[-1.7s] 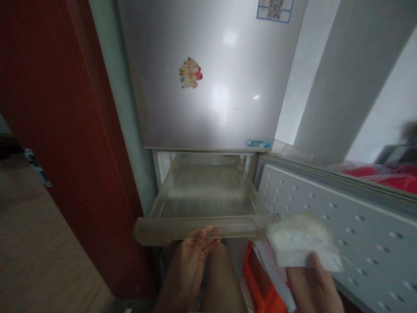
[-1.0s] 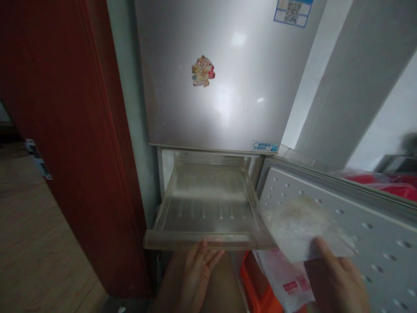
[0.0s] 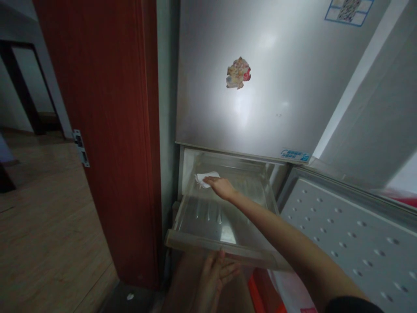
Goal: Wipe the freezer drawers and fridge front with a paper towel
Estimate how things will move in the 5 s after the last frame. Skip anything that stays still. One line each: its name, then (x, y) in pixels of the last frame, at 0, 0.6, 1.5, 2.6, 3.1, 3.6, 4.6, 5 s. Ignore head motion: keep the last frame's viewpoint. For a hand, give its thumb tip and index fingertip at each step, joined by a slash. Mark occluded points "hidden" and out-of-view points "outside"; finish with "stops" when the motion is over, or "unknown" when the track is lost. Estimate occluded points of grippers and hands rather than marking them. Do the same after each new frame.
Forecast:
white paper towel: (207, 180) (208, 171) (205, 176) (204, 165) (205, 170) (201, 182) (206, 174) (194, 220)
right hand: (211, 186)/(203, 182) (210, 177)/(202, 172) (210, 181)/(201, 179) (212, 168)/(204, 162) (208, 171)/(201, 168) (206, 187)/(196, 186) (214, 177)/(204, 173) (203, 223)/(191, 226)

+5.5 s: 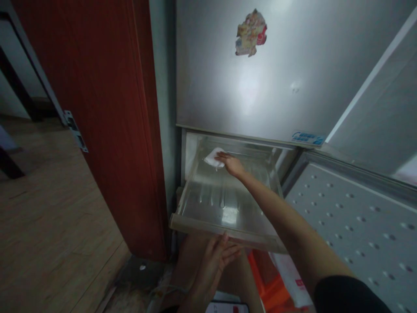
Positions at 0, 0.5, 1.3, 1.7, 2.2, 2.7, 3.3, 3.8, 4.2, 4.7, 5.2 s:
white paper towel: (216, 158) (206, 207) (213, 174) (209, 190) (205, 165) (198, 208) (206, 197) (219, 167) (216, 210) (220, 158) (215, 199)
right hand: (221, 164)/(213, 161) (213, 215)/(203, 217) (222, 180)/(210, 178) (218, 195)/(207, 197) (213, 170)/(204, 166) (207, 214)/(196, 218) (213, 205)/(203, 205) (229, 173)/(218, 169) (225, 218)/(213, 219) (229, 162)/(219, 160) (224, 205)/(212, 205)

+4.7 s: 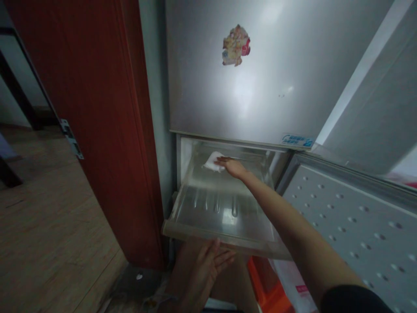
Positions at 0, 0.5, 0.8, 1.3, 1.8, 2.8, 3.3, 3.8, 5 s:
white paper towel: (215, 162) (209, 203) (210, 207) (215, 162) (207, 214) (217, 215) (223, 172) (218, 192) (220, 204)
right hand: (224, 166)/(214, 163) (218, 209)/(206, 209) (218, 214)/(207, 214) (223, 167)/(213, 164) (214, 222)/(204, 224) (225, 221)/(214, 221) (229, 175)/(219, 174) (227, 197)/(215, 197) (228, 209)/(217, 209)

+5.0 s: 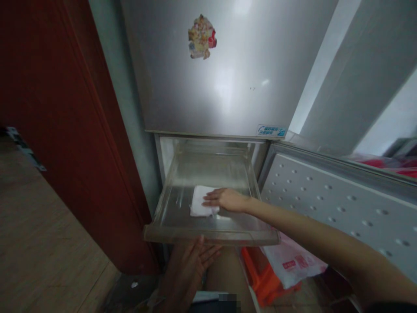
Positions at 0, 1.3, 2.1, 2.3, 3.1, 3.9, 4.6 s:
white paper towel: (205, 201) (214, 211) (215, 185) (219, 215) (218, 164) (221, 165) (227, 216)
right hand: (213, 205)/(202, 205) (220, 212)/(211, 214) (225, 188)/(213, 189) (227, 220)/(218, 226) (229, 168)/(218, 165) (232, 167)/(220, 165) (236, 218)/(224, 221)

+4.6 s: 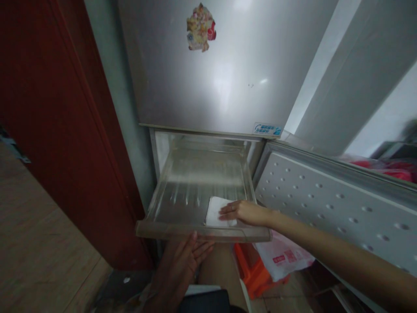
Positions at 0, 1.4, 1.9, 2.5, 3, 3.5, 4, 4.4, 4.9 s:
white paper towel: (221, 212) (232, 184) (230, 162) (235, 216) (234, 155) (231, 155) (234, 165) (234, 165) (234, 159)
right hand: (230, 214)/(218, 217) (241, 185)/(230, 187) (237, 169)/(229, 166) (248, 219)/(237, 223) (238, 161)/(234, 162) (238, 157)/(235, 154) (223, 164)/(221, 163) (223, 164)/(221, 161) (231, 160)/(233, 156)

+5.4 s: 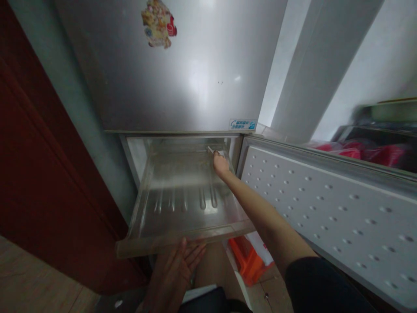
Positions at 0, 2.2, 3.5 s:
white paper towel: (218, 155) (225, 210) (226, 221)
right hand: (218, 158)/(216, 155) (231, 214)/(228, 210) (234, 222)/(234, 228)

